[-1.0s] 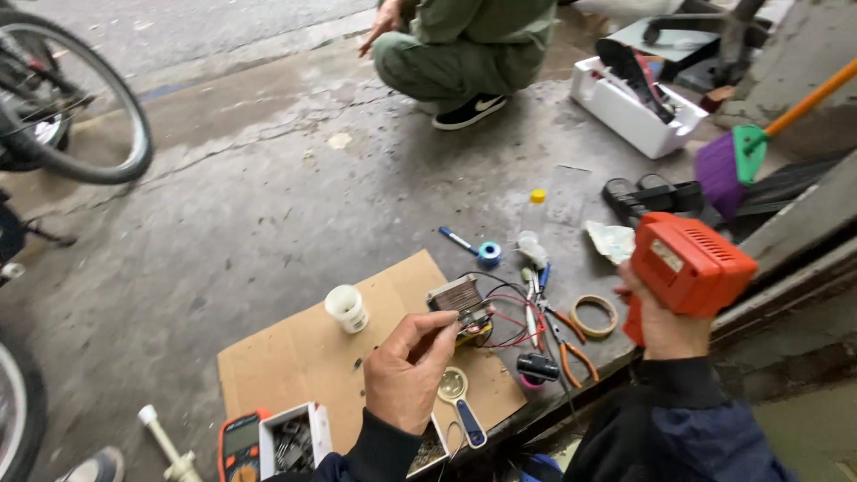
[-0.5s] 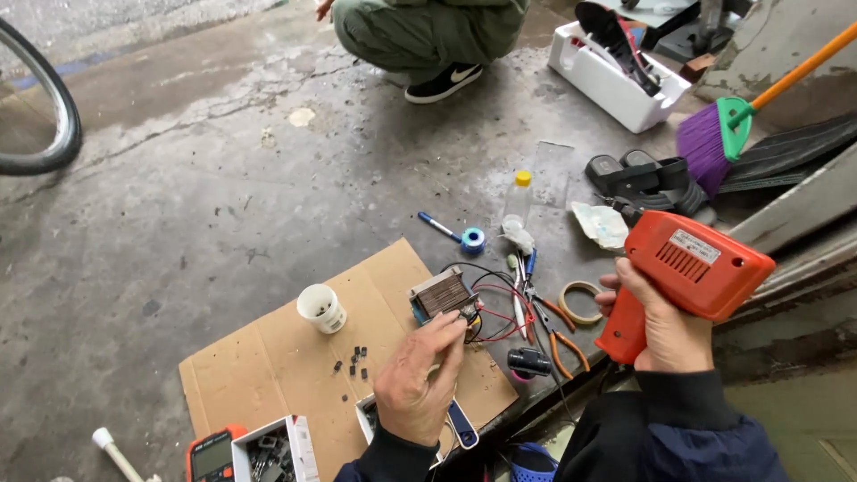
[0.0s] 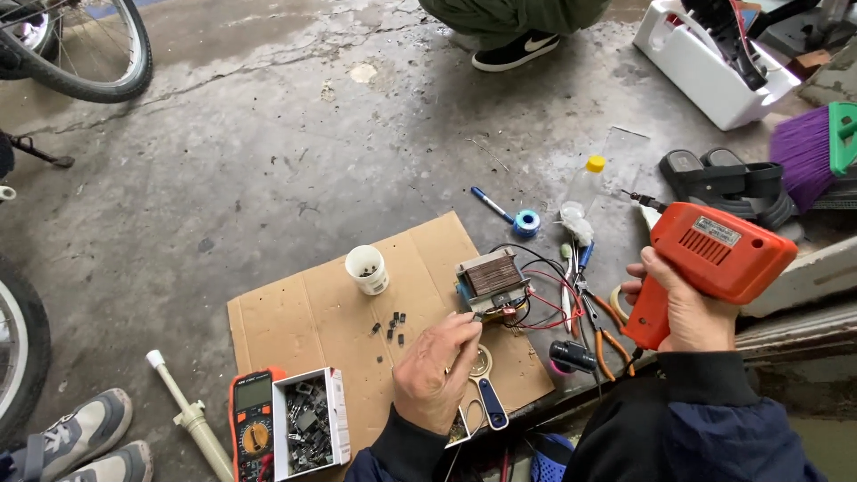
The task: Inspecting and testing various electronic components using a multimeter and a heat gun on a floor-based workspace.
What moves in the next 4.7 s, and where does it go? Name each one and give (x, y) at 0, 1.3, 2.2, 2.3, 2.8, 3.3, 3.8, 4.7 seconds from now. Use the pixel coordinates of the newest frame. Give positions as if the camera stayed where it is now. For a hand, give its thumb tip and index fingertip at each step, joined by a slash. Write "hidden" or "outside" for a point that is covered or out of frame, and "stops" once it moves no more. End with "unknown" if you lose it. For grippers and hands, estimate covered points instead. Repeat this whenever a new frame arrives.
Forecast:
orange soldering gun: (710, 257) (717, 262) (583, 363) (575, 362) (554, 367) (552, 367) stops
small black electronic component: (478, 317) (456, 320) (436, 335) (435, 337) (433, 341) (433, 343) (431, 344) (437, 355)
left hand: (475, 341)/(476, 327) (449, 337)/(446, 334) (423, 340)/(427, 329) (423, 339)/(427, 330) (424, 340)/(427, 333) (423, 341)/(427, 335) (421, 342)/(425, 336) (429, 352)/(435, 350)
right hand: (650, 257)/(665, 246) (649, 263)/(668, 246) (539, 390)/(538, 370) (534, 392)/(529, 375) (519, 403)/(517, 387) (518, 402)/(519, 387) (517, 401)/(516, 386) (519, 408)/(519, 390)

